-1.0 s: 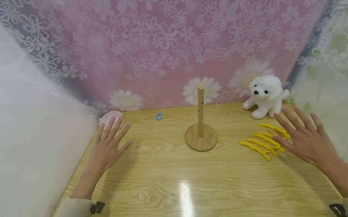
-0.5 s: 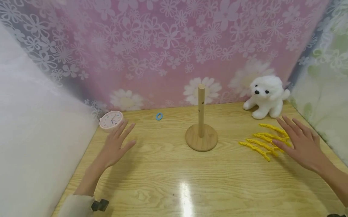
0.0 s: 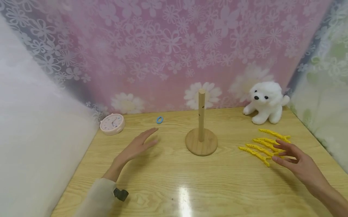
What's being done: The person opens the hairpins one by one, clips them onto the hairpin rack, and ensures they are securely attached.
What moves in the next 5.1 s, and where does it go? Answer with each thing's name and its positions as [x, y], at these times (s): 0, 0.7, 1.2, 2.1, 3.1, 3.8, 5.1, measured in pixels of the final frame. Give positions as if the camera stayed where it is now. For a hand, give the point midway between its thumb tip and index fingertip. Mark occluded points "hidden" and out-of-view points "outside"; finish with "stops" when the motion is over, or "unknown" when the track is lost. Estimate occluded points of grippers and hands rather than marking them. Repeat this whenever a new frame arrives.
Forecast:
yellow hair clip: [255, 154] [255, 154] [255, 154] [252, 155] [247, 145] [228, 135] [206, 138]
left hand: [161, 134] [197, 137] stops
right hand: [276, 147] [265, 161] [262, 162] [263, 156] [258, 143] [240, 134] [216, 134]

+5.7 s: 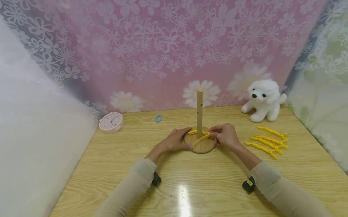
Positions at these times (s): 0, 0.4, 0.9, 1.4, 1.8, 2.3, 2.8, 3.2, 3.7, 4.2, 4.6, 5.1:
right hand: [213, 132] [211, 132] [212, 132] [212, 134] [213, 132] [230, 135] [259, 139] [274, 147] [271, 154] [270, 157] [269, 158] [269, 150]

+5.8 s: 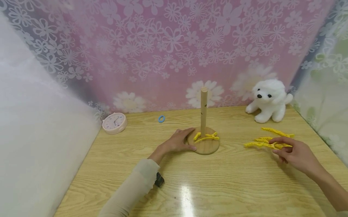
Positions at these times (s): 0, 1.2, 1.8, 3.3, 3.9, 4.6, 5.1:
yellow hair clip: [262, 145] [241, 129] [223, 129] [206, 132] stops
right hand: [273, 146] [252, 129] [234, 128] [217, 129] [216, 131] [216, 131] [219, 128]

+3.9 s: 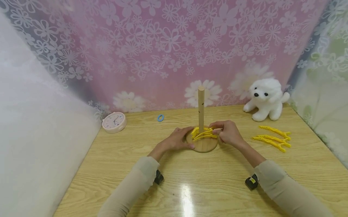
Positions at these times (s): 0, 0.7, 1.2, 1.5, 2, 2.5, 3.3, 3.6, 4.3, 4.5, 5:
right hand: [214, 129] [213, 130] [217, 126] [227, 126] [252, 129] [274, 137] [281, 148] [279, 150] [277, 144] [277, 142] [278, 140]

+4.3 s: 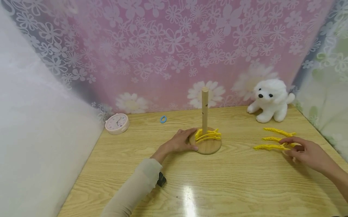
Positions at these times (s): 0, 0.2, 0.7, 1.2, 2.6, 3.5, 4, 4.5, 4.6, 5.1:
yellow hair clip: [271, 147] [270, 146] [270, 140] [260, 133] [220, 125] [209, 128] stops
right hand: [282, 146] [282, 144] [284, 141] [274, 134] [232, 124] [220, 126] [219, 127] stops

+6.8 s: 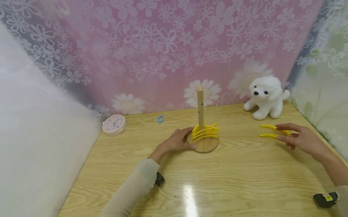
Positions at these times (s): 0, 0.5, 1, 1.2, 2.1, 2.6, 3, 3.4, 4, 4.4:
yellow hair clip: [273, 136] [273, 136] [276, 137] [275, 136] [274, 133] [265, 127] [253, 120] [237, 117] [218, 120] [209, 122]
right hand: [278, 131] [288, 137] [289, 140] [288, 141] [287, 133] [277, 126] [265, 118] [249, 115] [230, 117] [221, 119]

